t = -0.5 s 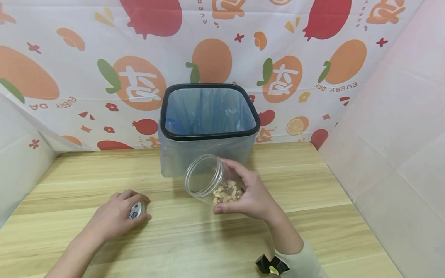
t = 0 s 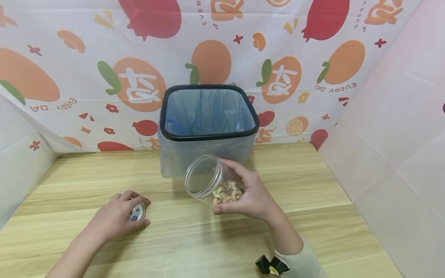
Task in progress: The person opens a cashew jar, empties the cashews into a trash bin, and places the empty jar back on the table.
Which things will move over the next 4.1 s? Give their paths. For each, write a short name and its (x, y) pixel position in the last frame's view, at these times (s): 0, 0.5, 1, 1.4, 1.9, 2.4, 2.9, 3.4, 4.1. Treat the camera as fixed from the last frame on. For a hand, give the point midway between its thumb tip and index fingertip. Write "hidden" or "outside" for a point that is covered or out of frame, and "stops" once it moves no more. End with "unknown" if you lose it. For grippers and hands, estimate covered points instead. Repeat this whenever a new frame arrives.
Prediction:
clear plastic jar: (215, 183) (216, 182) (216, 182) (217, 181) (218, 180) (236, 165) (259, 145) (266, 125) (263, 109)
cashews: (227, 193) (228, 193) (229, 192) (230, 191) (231, 190) (245, 180) (269, 160) (279, 138) (278, 119)
left hand: (137, 215) (140, 202) (151, 157) (173, 139) stops
right hand: (204, 186) (206, 185) (206, 185) (207, 185) (208, 184) (223, 170) (248, 151) (254, 129) (250, 114)

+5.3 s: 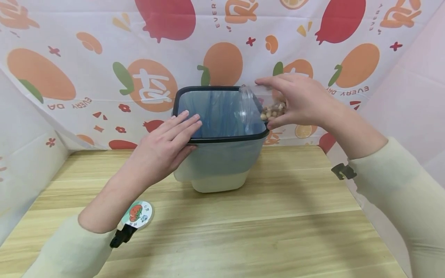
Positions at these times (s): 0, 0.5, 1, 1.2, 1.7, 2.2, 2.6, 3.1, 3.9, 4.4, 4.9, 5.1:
clear plastic jar: (264, 104) (260, 103) (258, 102) (257, 102) (256, 100) (255, 96) (254, 96) (260, 102) (280, 108) (295, 118) (301, 139) (300, 145)
cashews: (273, 112) (264, 112) (260, 111) (259, 111) (255, 110) (253, 110) hidden hidden hidden hidden hidden hidden
right hand: (252, 105) (248, 103) (247, 102) (247, 102) (245, 100) (245, 96) (244, 96) (249, 100) (268, 110) (283, 121) (289, 137) (289, 142)

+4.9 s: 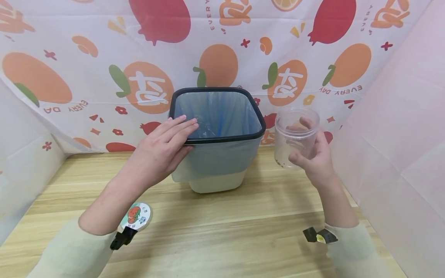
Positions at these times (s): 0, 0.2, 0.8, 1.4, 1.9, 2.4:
clear plastic jar: (296, 138) (295, 144) (293, 156) (284, 170) (282, 175) (277, 186)
right hand: (284, 136) (284, 141) (281, 153) (273, 166) (272, 173) (267, 181)

